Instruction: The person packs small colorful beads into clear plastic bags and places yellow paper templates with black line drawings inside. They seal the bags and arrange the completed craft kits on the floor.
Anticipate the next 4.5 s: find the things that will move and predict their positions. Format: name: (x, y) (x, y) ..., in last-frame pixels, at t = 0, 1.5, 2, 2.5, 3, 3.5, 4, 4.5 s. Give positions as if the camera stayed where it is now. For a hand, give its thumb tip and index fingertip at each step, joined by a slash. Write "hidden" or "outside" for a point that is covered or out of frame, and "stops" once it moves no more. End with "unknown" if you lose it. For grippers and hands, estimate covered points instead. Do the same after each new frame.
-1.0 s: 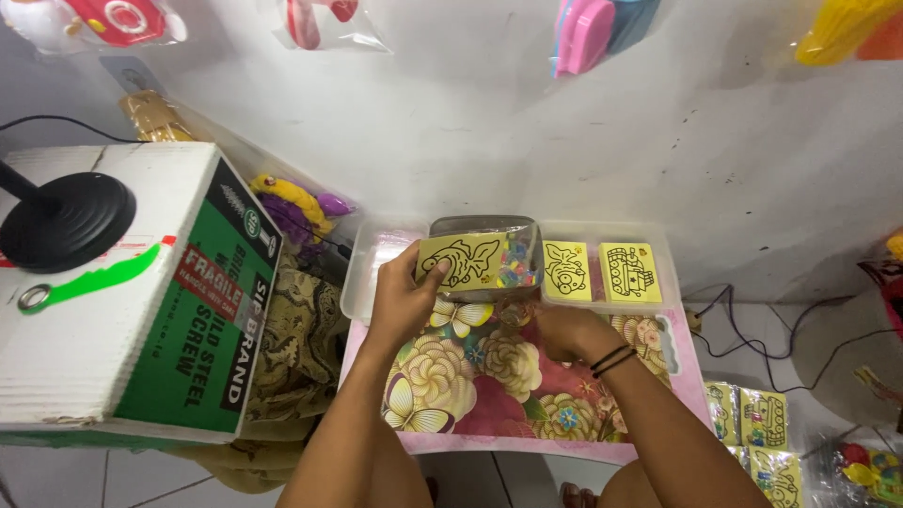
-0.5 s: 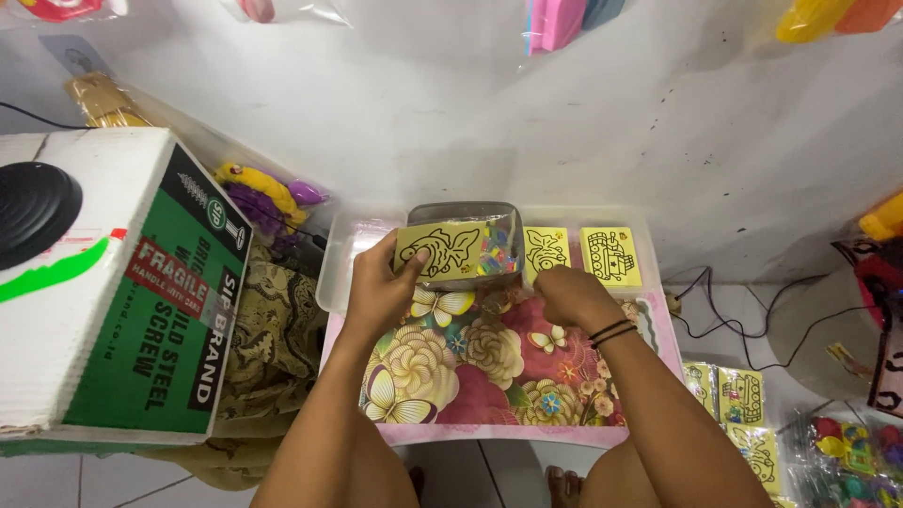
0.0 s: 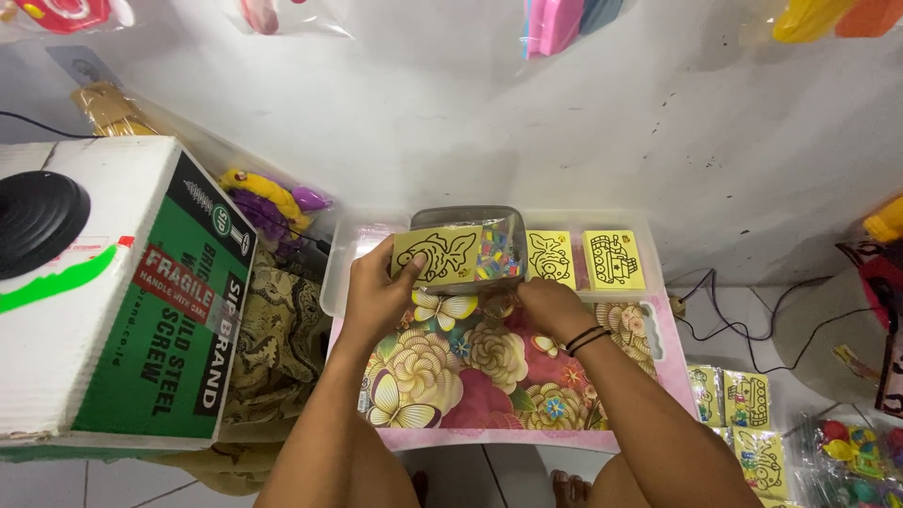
clear plastic bag with yellow fish template: (440, 255) (447, 253) (457, 257) (461, 259) (470, 260) (478, 274) (466, 269) (465, 268)
left hand: (421, 262)/(422, 243) (429, 260)/(426, 251) (440, 261)/(440, 253) (443, 262)/(444, 253) (450, 265)/(454, 252) (478, 288)/(461, 256) (470, 285)/(449, 253) (467, 284)/(452, 250)
right hand: (522, 318)/(527, 310) (556, 237)/(557, 229) (558, 231)/(545, 232) (570, 227)/(556, 228) (536, 255)/(537, 261) (518, 276)/(511, 269) (531, 260)/(520, 264) (524, 271)/(511, 268)

